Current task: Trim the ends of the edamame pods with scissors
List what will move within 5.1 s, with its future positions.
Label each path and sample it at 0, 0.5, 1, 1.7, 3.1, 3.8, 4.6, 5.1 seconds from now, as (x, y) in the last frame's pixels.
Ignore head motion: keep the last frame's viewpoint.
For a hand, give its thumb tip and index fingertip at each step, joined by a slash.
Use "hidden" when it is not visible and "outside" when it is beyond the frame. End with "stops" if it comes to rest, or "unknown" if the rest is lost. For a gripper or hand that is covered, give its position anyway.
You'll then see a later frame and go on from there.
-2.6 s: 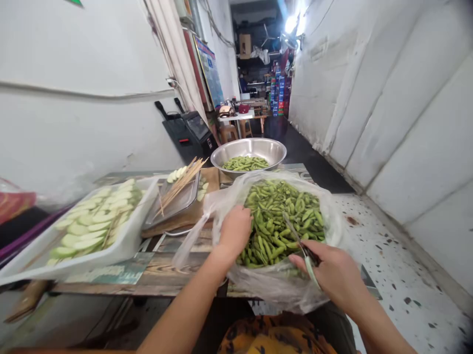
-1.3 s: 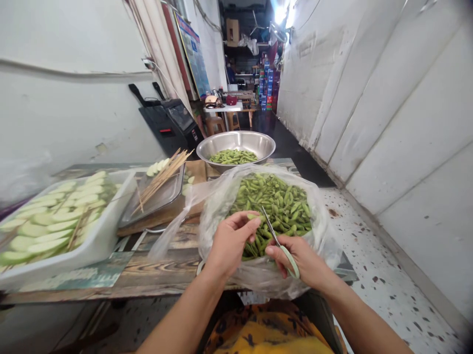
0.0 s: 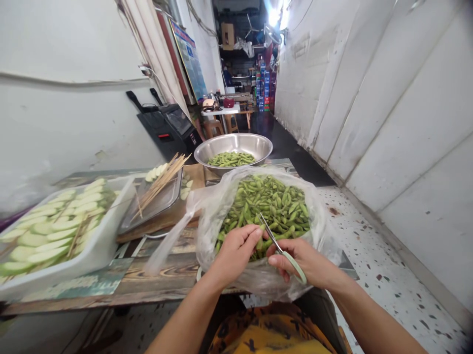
scissors with pale green handles: (281, 251) (290, 241) (292, 248) (287, 245) (293, 241) (283, 251) (280, 255) (282, 251)
handful of green edamame pods: (259, 229) (235, 225) (241, 226) (250, 228) hidden (247, 221) (246, 226) (245, 224)
left hand: (263, 230)/(267, 241) (240, 228)/(246, 223) (250, 231)/(248, 235) (260, 231)/(262, 236) (249, 208)/(242, 221) (260, 218)/(258, 217) (265, 232)/(262, 235) (266, 229)/(262, 231)
right hand: (268, 259)/(272, 266) (276, 243)/(275, 252) (279, 253)/(278, 260) (271, 249)/(279, 259) (281, 241)/(280, 251) (269, 255)/(273, 262) (266, 262)/(280, 271) (268, 259)/(279, 265)

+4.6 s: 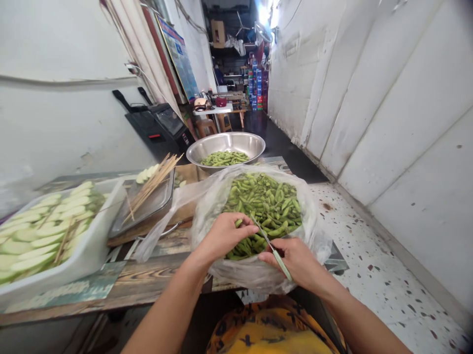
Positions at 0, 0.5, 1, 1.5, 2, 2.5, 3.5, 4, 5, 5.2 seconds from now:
scissors with pale green handles: (273, 250) (275, 245) (276, 249) (281, 238) (283, 239) (278, 244) (278, 245) (276, 245) (278, 246) (286, 236)
handful of green edamame pods: (239, 223) (239, 222) (235, 223) (226, 221) (231, 219) (237, 218) (247, 226) (248, 228) (242, 227) (235, 217)
left hand: (258, 228)/(255, 231) (258, 225)/(255, 227) (253, 211)/(246, 221) (234, 208)/(230, 210) (251, 215)/(252, 217) (256, 217)/(246, 222) (270, 222)/(261, 223) (270, 223)/(260, 225) (265, 227)/(259, 236) (251, 215)/(249, 217)
right hand: (260, 257)/(274, 265) (261, 254)/(273, 259) (261, 254)/(259, 247) (267, 243)/(267, 246) (270, 243)/(269, 248) (264, 248)/(263, 253) (262, 251)/(255, 243) (262, 246)/(264, 259) (264, 257)/(273, 260) (271, 241)/(271, 244)

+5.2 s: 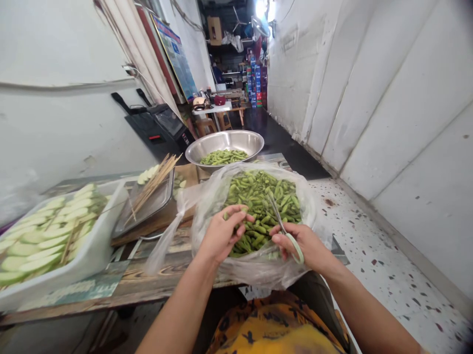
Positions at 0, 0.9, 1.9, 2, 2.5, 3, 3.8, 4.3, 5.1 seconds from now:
scissors with pale green handles: (285, 232) (282, 238) (277, 240) (274, 240) (277, 235) (295, 230) (280, 235) stops
handful of green edamame pods: (234, 214) (243, 217) (233, 217) (235, 218) (233, 219) (239, 219) (247, 219) (246, 222) (233, 210)
left hand: (250, 212)/(248, 214) (257, 217)/(257, 217) (246, 207)/(242, 217) (248, 208)/(242, 219) (244, 209)/(241, 217) (265, 223)/(267, 217) (262, 217)/(261, 216) (262, 222)/(261, 228) (252, 204)/(246, 208)
right hand: (270, 238)/(271, 241) (268, 242)/(268, 244) (263, 245)/(264, 251) (259, 245)/(260, 249) (262, 238)/(267, 245) (280, 230)/(277, 237) (265, 240)/(269, 242) (265, 241)/(268, 249) (266, 241)/(263, 243)

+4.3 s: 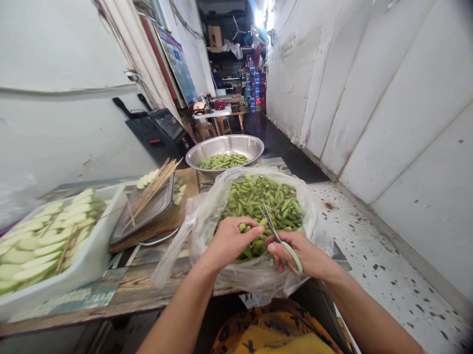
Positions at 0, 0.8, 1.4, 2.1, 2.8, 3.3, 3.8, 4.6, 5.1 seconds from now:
scissors with pale green handles: (280, 242) (279, 243) (272, 242) (283, 242) (302, 238) (308, 242) (307, 241) (280, 245) (280, 247)
handful of green edamame pods: (246, 227) (233, 216) (240, 225) (187, 138) hidden hidden hidden hidden hidden
left hand: (263, 227)/(262, 233) (252, 209)/(247, 213) (260, 218)/(251, 226) (194, 132)/(193, 133) unknown
right hand: (266, 246)/(269, 254) (267, 246)/(263, 248) (260, 245)/(260, 254) (271, 243)/(266, 252) (290, 230)/(282, 235) (298, 233)/(289, 236) (292, 238)/(287, 242) (267, 253)/(268, 254) (267, 256)/(268, 258)

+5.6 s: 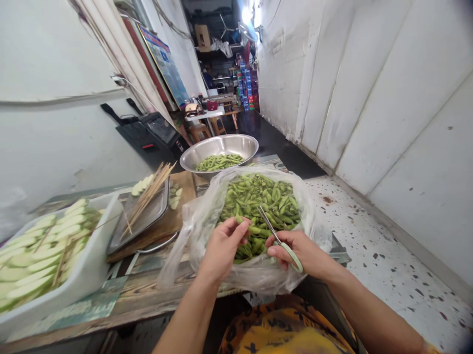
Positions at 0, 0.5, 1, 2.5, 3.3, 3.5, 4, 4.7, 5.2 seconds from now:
scissors with pale green handles: (279, 242) (277, 244) (293, 230) (277, 239) (278, 240) (276, 241) (290, 228) (289, 235) (279, 240)
handful of green edamame pods: (241, 221) (257, 230) hidden (249, 221) (235, 210) (237, 212) (235, 220) (245, 212) (244, 224)
left hand: (250, 222)/(251, 224) (260, 232)/(261, 245) (260, 237)/(269, 233) (262, 221)/(259, 224) (246, 204)/(239, 216) (249, 206)/(243, 218) (239, 209)/(238, 211) (260, 208)/(258, 211) (261, 221)/(264, 228)
right hand: (267, 250)/(268, 254) (264, 255)/(267, 261) (280, 233)/(277, 238) (265, 245)/(278, 255) (265, 245)/(263, 248) (261, 246)/(261, 250) (275, 228)/(277, 236) (276, 239)/(278, 244) (268, 252)/(274, 252)

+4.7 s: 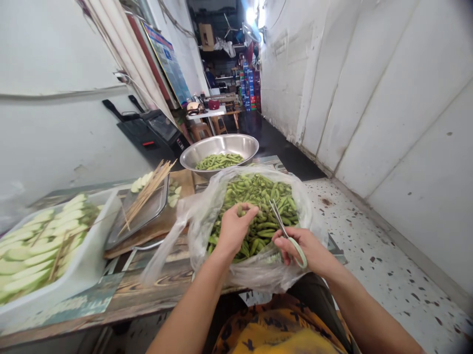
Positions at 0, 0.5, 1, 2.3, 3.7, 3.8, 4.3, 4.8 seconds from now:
scissors with pale green handles: (287, 236) (277, 240) (279, 239) (296, 231) (276, 242) (276, 240) stops
handful of green edamame pods: (244, 211) (242, 224) (235, 214) (254, 212) (243, 221) (242, 221) (240, 215) (238, 220)
left hand: (258, 208)/(256, 211) (259, 221)/(262, 228) (251, 209)/(247, 214) (269, 210)/(267, 212) (260, 229)/(258, 234) (260, 226)/(255, 233) (254, 214)/(250, 216) (259, 218)/(255, 220)
right hand: (274, 239)/(275, 244) (265, 252)/(272, 253) (266, 244)/(267, 246) (283, 229)/(281, 235) (264, 251)/(277, 260) (265, 248)/(275, 256) (264, 242)/(265, 248) (263, 242)/(265, 247)

